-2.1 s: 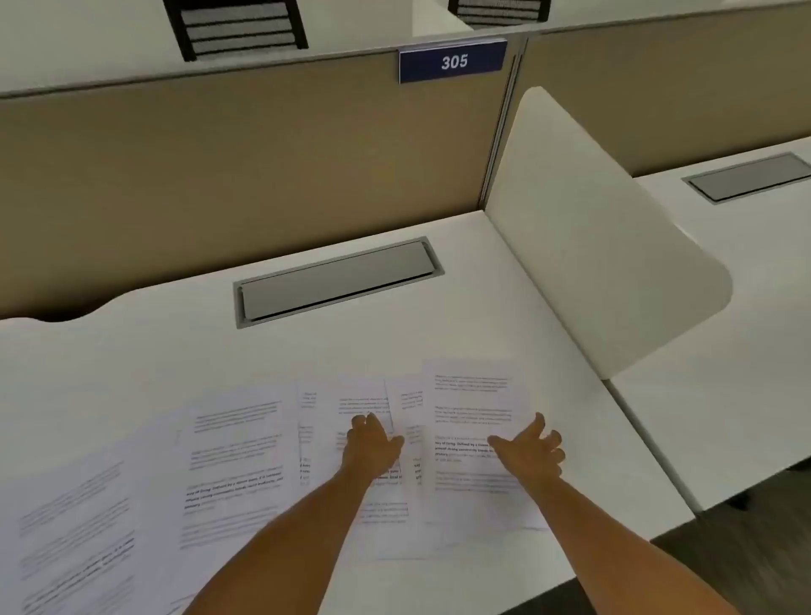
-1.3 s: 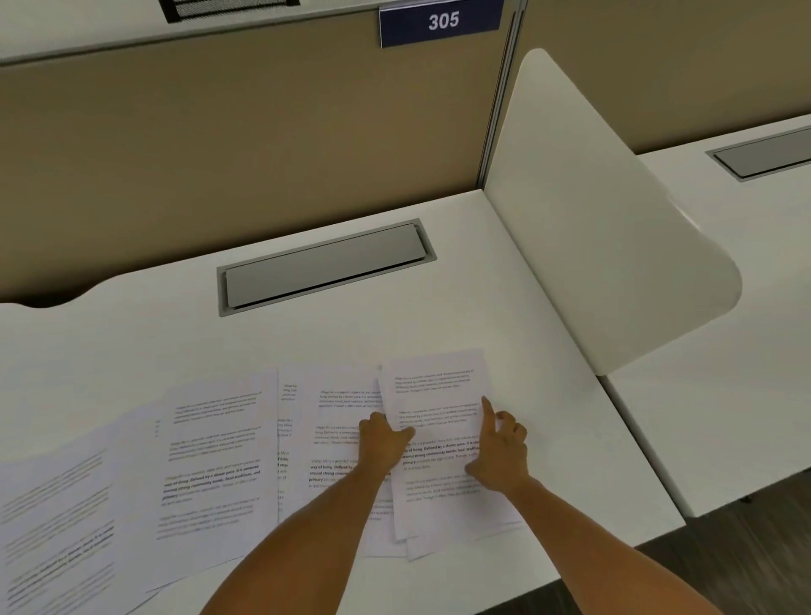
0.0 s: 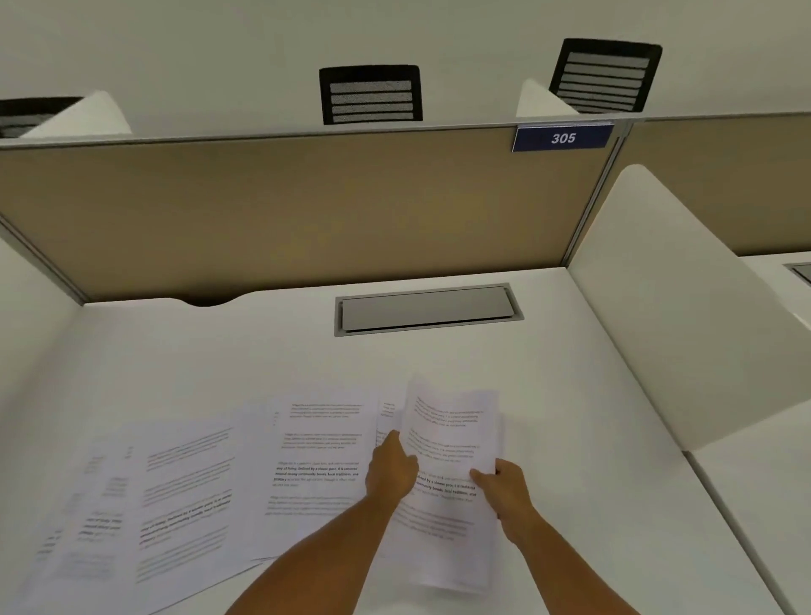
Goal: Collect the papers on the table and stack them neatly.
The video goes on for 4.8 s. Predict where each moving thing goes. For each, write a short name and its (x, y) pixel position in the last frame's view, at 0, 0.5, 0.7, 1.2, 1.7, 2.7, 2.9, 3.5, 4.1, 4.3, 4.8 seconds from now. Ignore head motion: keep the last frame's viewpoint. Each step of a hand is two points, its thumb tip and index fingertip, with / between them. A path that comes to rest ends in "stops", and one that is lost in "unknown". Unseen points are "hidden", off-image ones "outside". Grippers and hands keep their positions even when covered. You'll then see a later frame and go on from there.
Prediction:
stack of printed papers: (444, 482) (437, 487) (438, 487) (444, 484) (443, 489) (342, 472) (326, 468) (307, 470) stops
left hand: (414, 456)/(405, 440) (417, 458)/(391, 441) (412, 456)/(385, 442) (413, 456)/(387, 443) (409, 464)/(407, 450) (311, 450)/(304, 434) (295, 450)/(287, 439) (281, 448)/(268, 449) (278, 456)/(248, 455) (273, 454)/(250, 449) (276, 450)/(273, 438)
right hand: (471, 477)/(468, 466) (466, 482)/(475, 474) (474, 481)/(486, 474) (470, 482)/(501, 462) (472, 490)/(472, 485) (371, 461)/(363, 446) (351, 462)/(341, 451) (322, 458)/(335, 445) (325, 457)/(350, 430) (327, 454)/(355, 416) (328, 455)/(348, 441)

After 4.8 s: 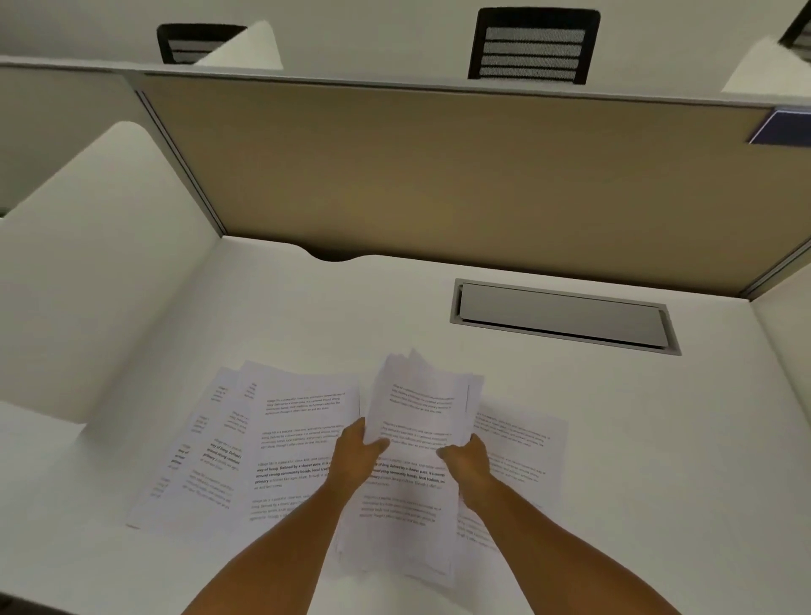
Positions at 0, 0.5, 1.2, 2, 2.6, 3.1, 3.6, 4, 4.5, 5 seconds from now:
stack of printed papers: (412, 463) (430, 455) (508, 457) (505, 494) (510, 497) (504, 514) (448, 502) (396, 518) (338, 525) (286, 477)
left hand: (388, 440)/(384, 424) (392, 438)/(395, 417) (480, 415)/(474, 391) (493, 463)/(476, 448) (489, 471)/(470, 449) (471, 486)/(469, 467) (405, 477)/(403, 452) (352, 496)/(351, 465) (289, 509)/(290, 480) (249, 449)/(250, 435)
right hand: (434, 456)/(451, 443) (459, 457)/(468, 443) (551, 444)/(561, 442) (535, 480)/(536, 465) (543, 486)/(574, 475) (533, 503)/(541, 491) (483, 488)/(494, 469) (431, 501)/(437, 478) (377, 500)/(378, 480) (317, 457)/(316, 444)

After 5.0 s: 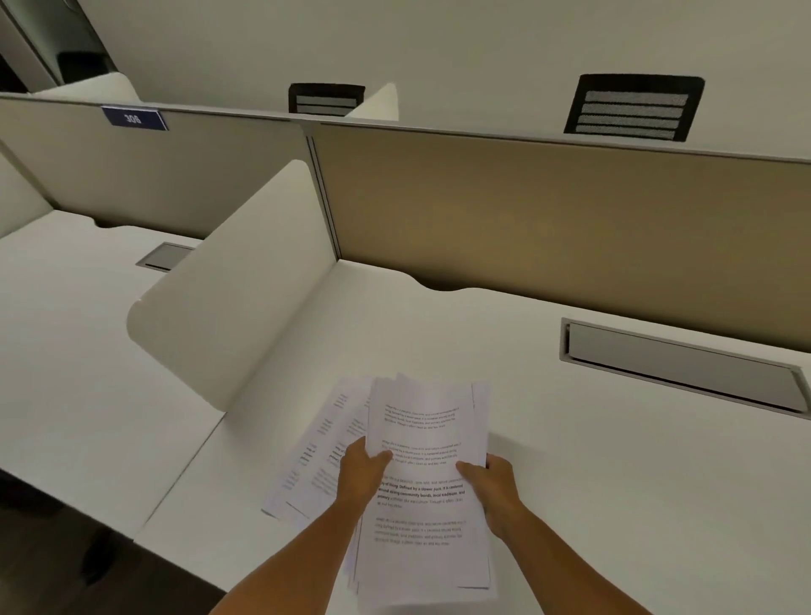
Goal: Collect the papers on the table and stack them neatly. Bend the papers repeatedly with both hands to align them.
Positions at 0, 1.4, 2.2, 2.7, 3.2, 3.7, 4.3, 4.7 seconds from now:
stack of printed papers: (424, 486) (418, 484) (356, 459) (357, 465) (358, 470) (365, 463) (489, 420) (565, 466)
left hand: (391, 454)/(389, 441) (388, 457)/(376, 434) (332, 426)/(334, 417) (336, 432)/(322, 421) (340, 434)/(330, 429) (342, 436)/(343, 424) (449, 417)/(441, 399) (526, 445)/(511, 424)
right hand: (456, 471)/(454, 459) (447, 470)/(446, 461) (391, 459)/(388, 448) (387, 465)/(414, 455) (383, 464)/(400, 466) (396, 453)/(402, 442) (533, 449)/(536, 431) (610, 477)/(609, 452)

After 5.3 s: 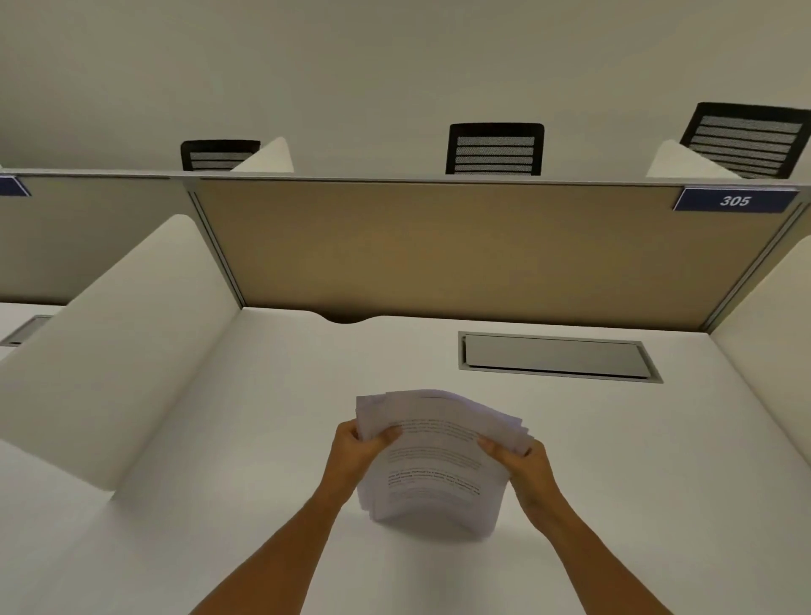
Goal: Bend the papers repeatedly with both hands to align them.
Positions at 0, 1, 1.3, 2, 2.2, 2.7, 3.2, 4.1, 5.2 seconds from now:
stack of printed papers: (437, 459) (445, 452) (449, 453) (453, 457) (455, 456) (468, 471) (475, 473) (450, 462) (451, 466)
left hand: (402, 429)/(397, 423) (410, 432)/(401, 421) (421, 434)/(408, 419) (421, 442)/(414, 433) (426, 454)/(421, 446) (414, 414)/(382, 354) (421, 434)/(422, 433) (404, 471)/(396, 454) (398, 462)/(393, 450)
right hand: (480, 444)/(477, 429) (486, 444)/(487, 430) (487, 435)/(483, 433) (488, 447)/(482, 439) (485, 452)/(478, 447) (486, 435)/(479, 443) (482, 440)/(476, 440) (506, 473)/(502, 464) (508, 471)/(510, 463)

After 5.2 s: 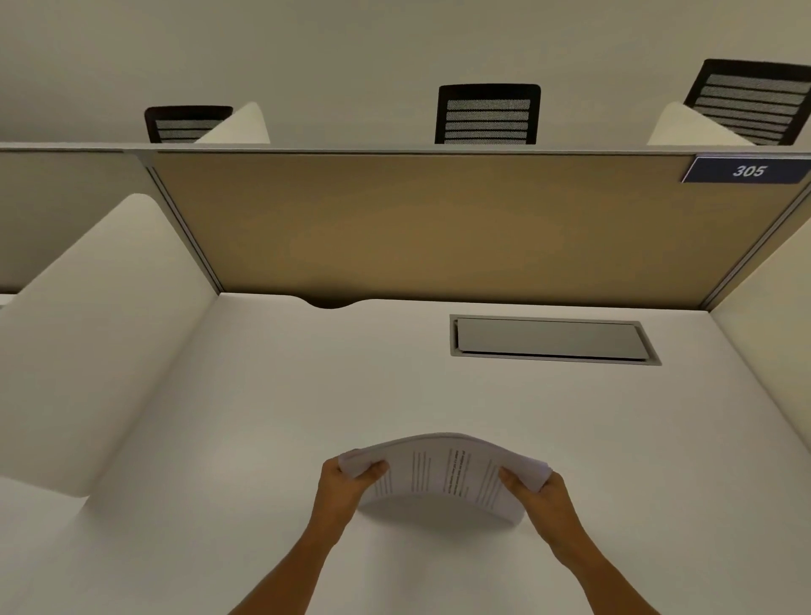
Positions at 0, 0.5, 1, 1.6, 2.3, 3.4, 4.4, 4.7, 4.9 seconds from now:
stack of printed papers: (442, 469) (443, 463) (442, 466) (446, 466) (445, 462) (454, 455) (446, 448) stops
left hand: (386, 467)/(380, 455) (390, 463)/(383, 451) (382, 467)/(380, 458) (384, 471)/(384, 457) (382, 473)/(382, 460) (430, 413)/(431, 417) (414, 430)/(416, 428) stops
right hand: (503, 473)/(505, 464) (499, 474)/(499, 461) (502, 476)/(502, 464) (503, 481)/(503, 468) (500, 480)/(499, 477) (495, 424)/(484, 419) (481, 437)/(478, 435) (484, 432)/(475, 437) (479, 439)/(471, 440)

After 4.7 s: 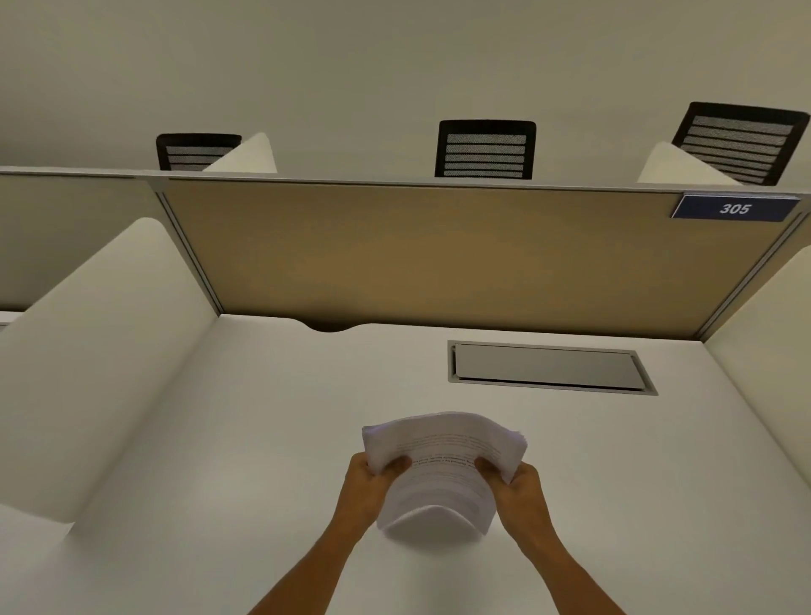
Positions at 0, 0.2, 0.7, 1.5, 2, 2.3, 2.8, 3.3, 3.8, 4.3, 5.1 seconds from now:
stack of printed papers: (441, 469) (440, 472) (444, 471) (441, 472) (470, 508) (460, 507) (434, 499) (431, 496) (428, 503) (429, 508) (445, 547)
left hand: (409, 458)/(410, 450) (409, 462)/(412, 454) (408, 471)/(411, 461) (405, 473)/(401, 451) (422, 460)/(431, 452) (403, 467)/(418, 466) (380, 483)/(378, 480) (376, 499)/(374, 491) (373, 513)/(369, 498) (371, 526)/(365, 509) (371, 486)/(355, 453)
right hand: (480, 462)/(471, 467) (476, 468)/(467, 470) (481, 473)/(472, 473) (481, 472)/(475, 473) (477, 471)/(472, 469) (485, 496)/(479, 498) (514, 520)/(508, 500) (503, 501)/(489, 494) (497, 512)/(490, 503) (495, 523)/(494, 517) (494, 503)/(497, 501)

